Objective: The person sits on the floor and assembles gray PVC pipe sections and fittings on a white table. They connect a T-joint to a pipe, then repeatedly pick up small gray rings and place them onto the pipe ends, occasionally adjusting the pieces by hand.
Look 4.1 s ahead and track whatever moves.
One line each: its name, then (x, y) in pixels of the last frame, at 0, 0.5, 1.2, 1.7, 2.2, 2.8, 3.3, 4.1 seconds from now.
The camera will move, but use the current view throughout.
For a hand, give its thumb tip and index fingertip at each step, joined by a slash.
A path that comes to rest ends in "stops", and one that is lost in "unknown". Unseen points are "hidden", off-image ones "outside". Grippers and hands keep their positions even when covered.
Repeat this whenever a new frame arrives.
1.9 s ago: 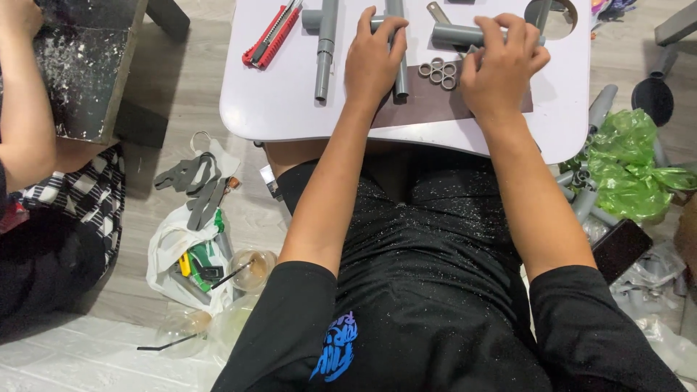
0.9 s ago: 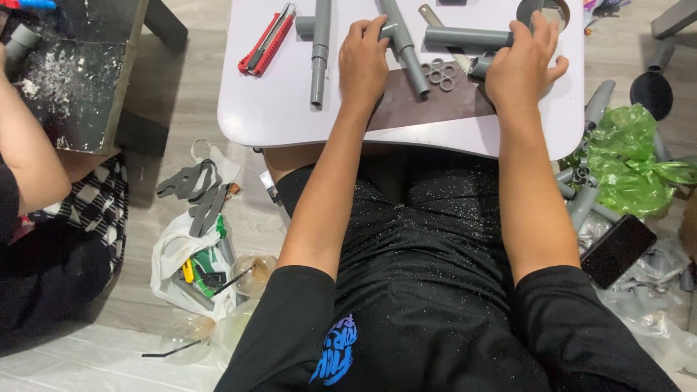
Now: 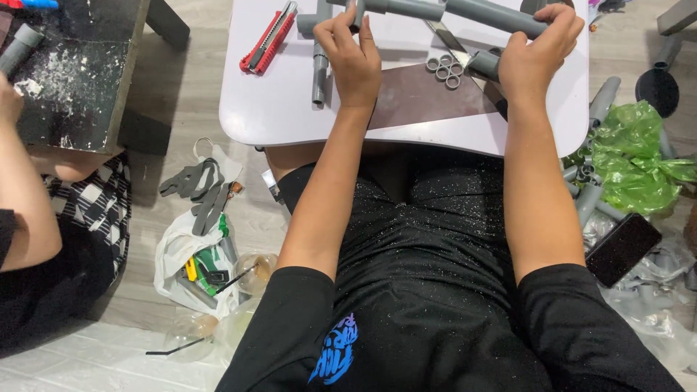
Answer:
gray pipe with T-joint: (365, 5) (351, 8) (374, 8) (392, 10) (397, 18) (404, 19) (402, 14) (413, 58)
long straight gray pipe: (499, 16) (487, 23) (462, 22) (477, 21) (486, 23) (494, 21) (494, 17) (490, 23)
left hand: (363, 21)/(352, 3) (352, 22)/(342, 9) (385, 22)/(377, 5) (382, 33)/(391, 3) (367, 31)/outside (367, 25)/outside (377, 32)/(384, 38) (436, 64)/(428, 36)
right hand: (531, 47)/(540, 20) (519, 46)/(527, 23) (490, 45)/(491, 18) (483, 32)/(508, 25) (492, 33)/(517, 22) (502, 31)/(531, 15) (503, 23)/outside (507, 29)/outside

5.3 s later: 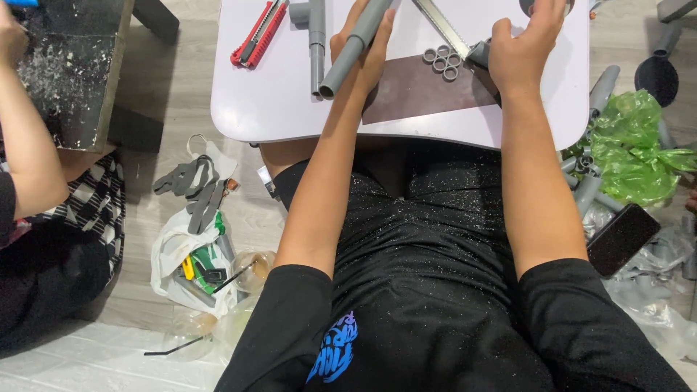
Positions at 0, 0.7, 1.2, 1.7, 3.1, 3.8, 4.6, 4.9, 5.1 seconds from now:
short gray pipe sleeve: (480, 53) (482, 58) (483, 62) (382, 103) (356, 86) (355, 88) (351, 82) (350, 86) (351, 88)
single small gray ring: (494, 44) (494, 44) (494, 44) (494, 44) (494, 44) (435, 55) (356, 69) stops
right hand: (513, 26)/(525, 9) (483, 38)/(475, 36) (487, 75)/(469, 48) (375, 104)/(370, 98) (516, 42)/(496, 16) (369, 99)/(370, 82) (334, 97)/(332, 91) (340, 106)/(339, 81) (365, 66)/(354, 67)

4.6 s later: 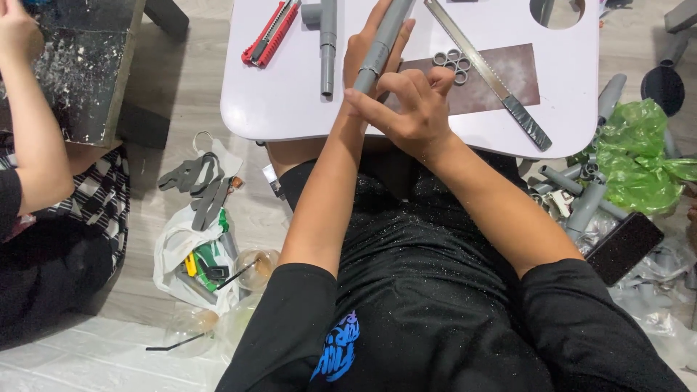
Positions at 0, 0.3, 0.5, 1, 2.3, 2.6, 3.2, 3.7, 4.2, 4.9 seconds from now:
right hand: (347, 98)/(346, 92) (353, 106)/(353, 82) (379, 67)/(368, 68) (373, 89)/(387, 63) (367, 71)/(369, 76) (367, 84)/(370, 68) (454, 42)/(449, 31) (460, 41)/(456, 35) (464, 36)/(460, 34) (468, 33)/(464, 31)

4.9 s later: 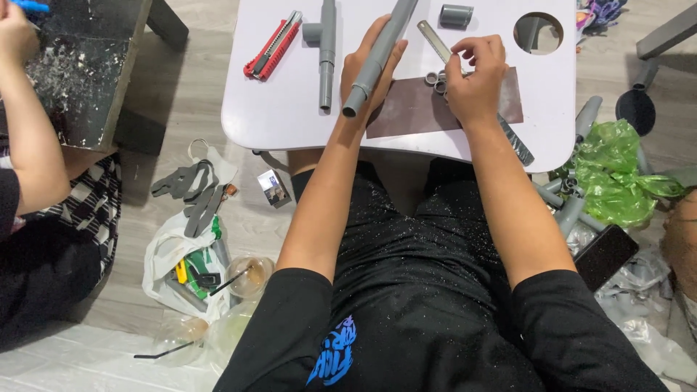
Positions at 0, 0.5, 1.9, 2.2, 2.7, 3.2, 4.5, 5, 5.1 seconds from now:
gray pipe with T-joint: (384, 45) (384, 46) (389, 45) (393, 46) (391, 50) (391, 54) (394, 56) (380, 52) (381, 49)
short gray pipe sleeve: (355, 101) (355, 103) (363, 103) (369, 104) (373, 103) (372, 106) (377, 109) (356, 104) (356, 100)
single small gray ring: (360, 88) (361, 89) (368, 89) (374, 90) (378, 89) (377, 92) (381, 94) (361, 90) (362, 86)
cluster of small gray rings: (438, 83) (438, 83) (415, 94) (421, 98) (410, 108) (406, 114) (425, 103) (420, 77) (420, 77)
brown sandpaper sheet: (437, 106) (437, 106) (437, 106) (437, 106) (437, 106) (437, 106) (437, 106) (445, 82) (446, 81)
saw blade with black taped handle: (500, 120) (500, 120) (500, 120) (500, 120) (500, 120) (500, 120) (500, 120) (469, 63) (473, 69)
right hand: (456, 55)/(452, 54) (450, 64)/(443, 58) (408, 99)/(409, 85) (407, 100)/(414, 95) (399, 109)/(412, 106) (397, 116)/(406, 108) (421, 108)/(418, 106) (417, 82)/(415, 80) (416, 86)/(413, 77)

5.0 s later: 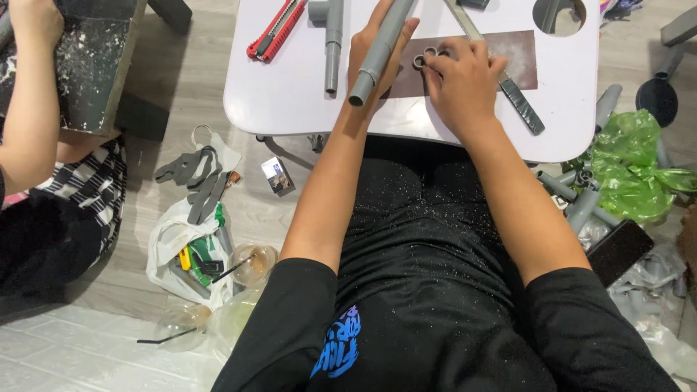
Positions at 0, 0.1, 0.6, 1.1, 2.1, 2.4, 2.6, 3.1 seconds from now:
cluster of small gray rings: (430, 59) (430, 60) (425, 69) (430, 74) (433, 57) (421, 69) (425, 73) (427, 63)
saw blade with black taped handle: (482, 46) (487, 52) (502, 75) stops
left hand: (414, 24)/outside (415, 25)/outside (414, 25)/(403, 10) (415, 22)/outside stops
right hand: (427, 66)/(424, 65) (426, 70)/(423, 61) (416, 71)/(421, 63) (419, 74)/(427, 76) (426, 60)/(431, 52) (412, 70)/(413, 61) (421, 73)/(420, 73) (420, 65)/(425, 56)

